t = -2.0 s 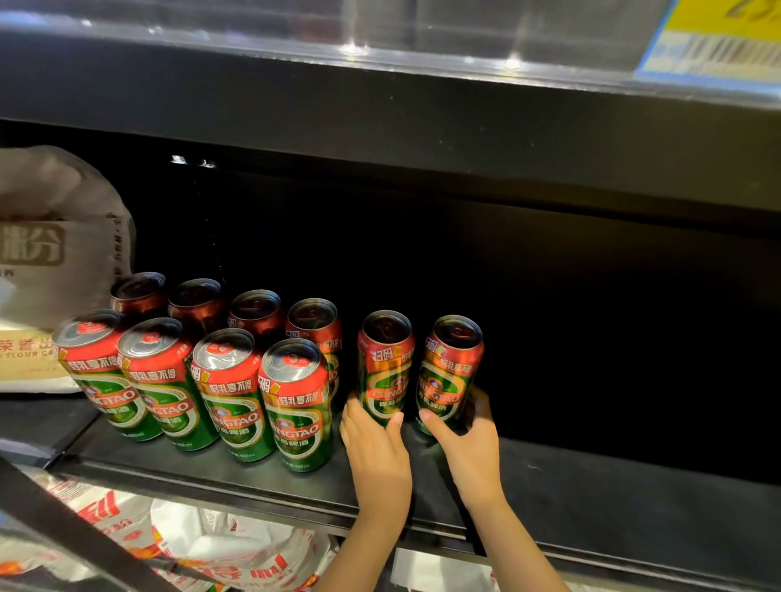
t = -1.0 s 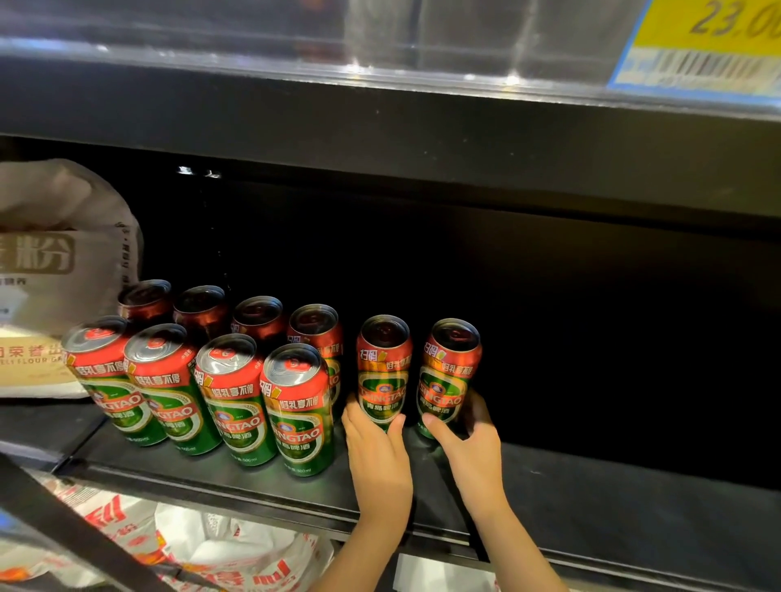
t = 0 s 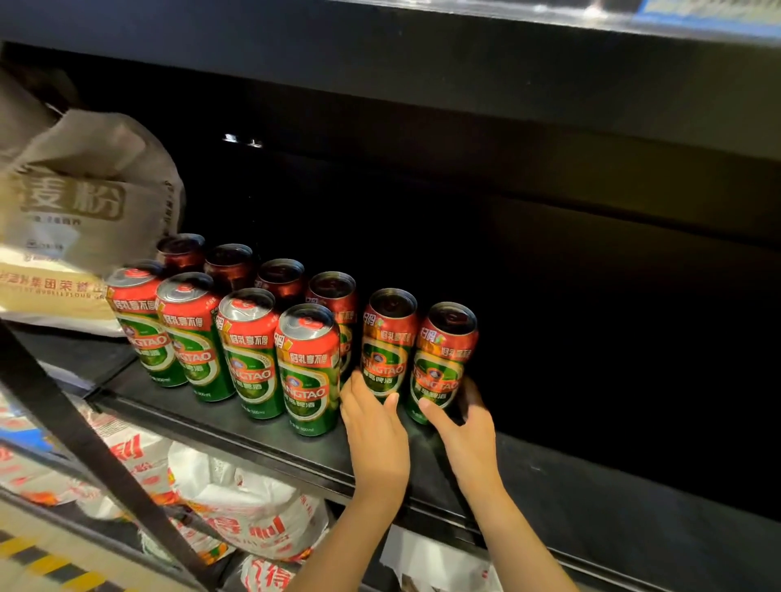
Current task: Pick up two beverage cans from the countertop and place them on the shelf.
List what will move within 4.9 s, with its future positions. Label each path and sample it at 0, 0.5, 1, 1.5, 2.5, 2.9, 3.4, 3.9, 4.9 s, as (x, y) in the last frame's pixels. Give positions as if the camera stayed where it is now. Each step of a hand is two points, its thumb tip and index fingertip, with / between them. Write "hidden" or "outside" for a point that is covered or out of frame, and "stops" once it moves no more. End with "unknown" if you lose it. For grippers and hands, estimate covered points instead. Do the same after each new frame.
left hand: (391, 391)/(355, 370) (390, 388)/(354, 367) (389, 390)/(352, 369) (386, 423)/(363, 395) unknown
right hand: (418, 401)/(440, 379) (415, 403)/(434, 388) (413, 403)/(432, 395) (434, 416)/(464, 381) unknown

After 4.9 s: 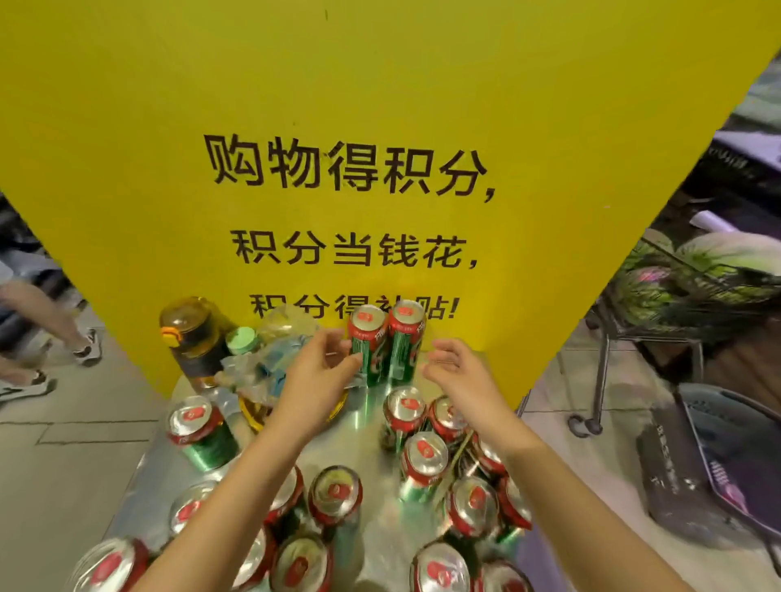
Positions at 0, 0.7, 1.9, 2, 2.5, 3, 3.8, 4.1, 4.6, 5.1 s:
tall green and red beer can: (369, 344) (367, 340) (366, 289) (346, 321) hidden hidden hidden hidden hidden hidden
tall green and red beer can: (404, 341) (404, 336) (521, 304) (543, 330) hidden hidden hidden hidden hidden hidden
left hand: (362, 353)/(352, 329) (381, 353)/(369, 313) (411, 284)/(365, 223) (374, 307)/(337, 228) unknown
right hand: (416, 364)/(427, 339) (388, 344)/(406, 312) (507, 308)/(530, 250) (542, 343)/(550, 266) unknown

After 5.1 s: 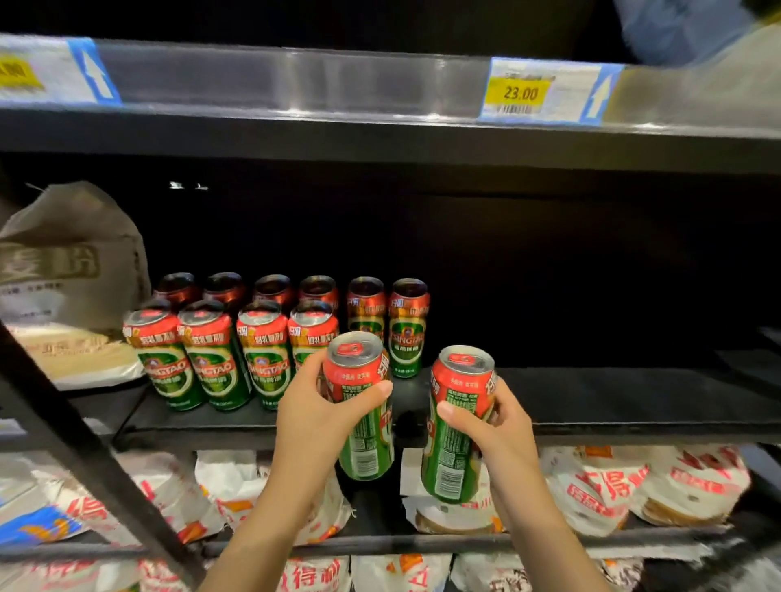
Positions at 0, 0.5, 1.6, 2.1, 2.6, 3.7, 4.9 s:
tall green and red beer can: (360, 405) (383, 352) (377, 363) (374, 363) (374, 363) (373, 361) (366, 357)
tall green and red beer can: (458, 424) (433, 359) (427, 358) (426, 357) (422, 358) (421, 356) (413, 356)
left hand: (389, 389)/(362, 350) (411, 350)/(387, 318) (403, 396)/(357, 366) (393, 400)/(355, 376) (385, 401)/(349, 372) (382, 396)/(354, 372) (373, 395)/(349, 376)
right hand: (436, 414)/(453, 374) (414, 362)/(438, 323) (410, 396)/(423, 357) (412, 397)/(423, 361) (405, 397)/(422, 360) (402, 397)/(422, 365) (401, 401)/(418, 367)

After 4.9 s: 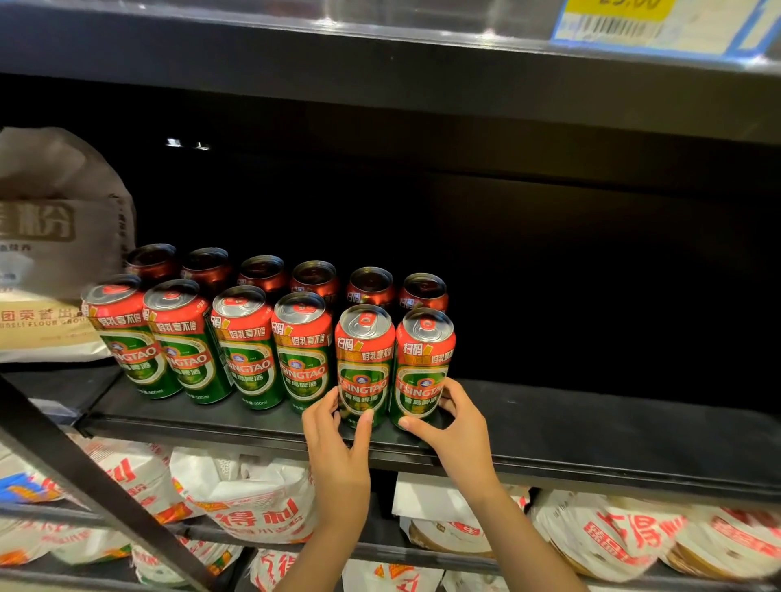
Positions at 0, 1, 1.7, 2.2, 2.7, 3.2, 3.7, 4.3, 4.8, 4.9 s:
left hand: (367, 410)/(342, 384) (375, 452)/(347, 416) unknown
right hand: (401, 420)/(426, 379) (469, 481)/(502, 428) unknown

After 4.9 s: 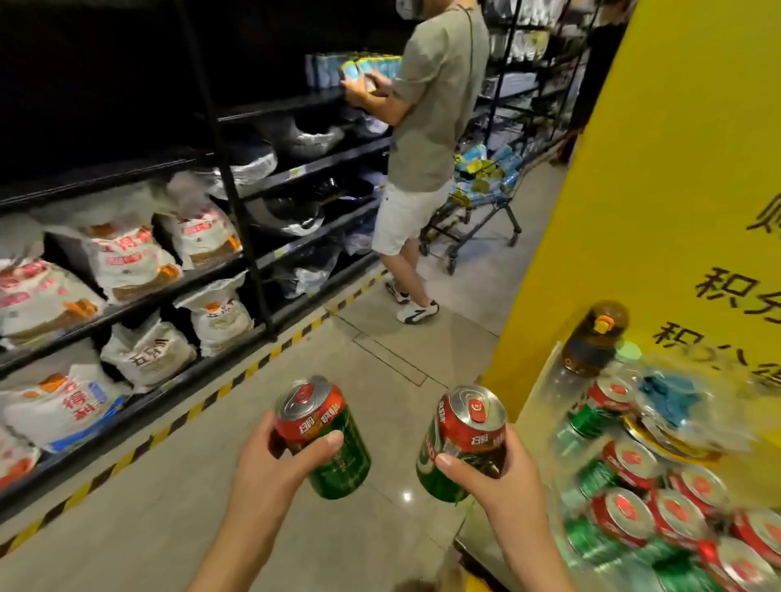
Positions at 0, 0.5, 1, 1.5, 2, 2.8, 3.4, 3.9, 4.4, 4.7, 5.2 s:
short green and red beer can: (322, 437) outside outside outside outside outside outside outside stops
short green and red beer can: (460, 443) (140, 348) (48, 255) outside outside outside outside outside outside stops
left hand: (357, 442)/(314, 399) outside outside outside outside outside outside outside outside stops
right hand: (430, 469)/(463, 404) (89, 371)/(151, 319) (21, 270)/(49, 245) outside outside outside outside outside outside stops

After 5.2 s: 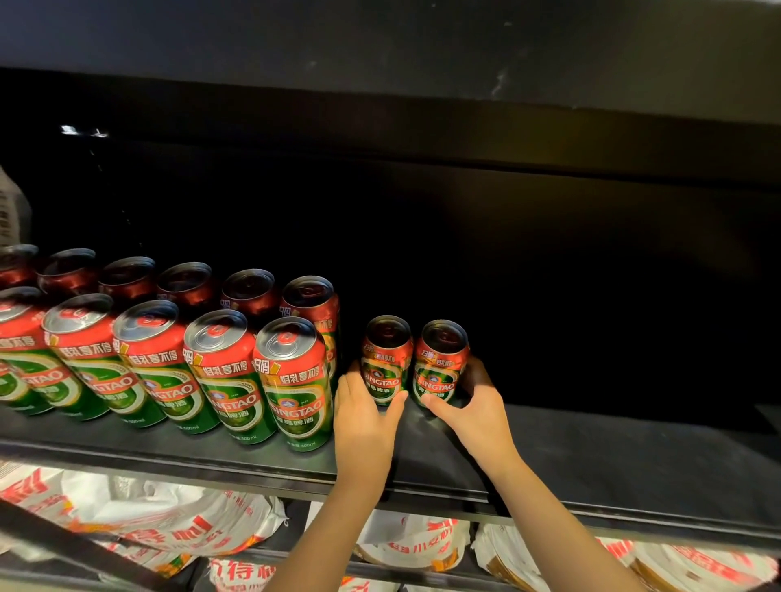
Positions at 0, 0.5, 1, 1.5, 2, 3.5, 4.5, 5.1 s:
left hand: (402, 389)/(368, 380) (402, 398)/(366, 379) (402, 392)/(364, 383) (395, 390)/(354, 377) (390, 391)/(346, 374) unknown

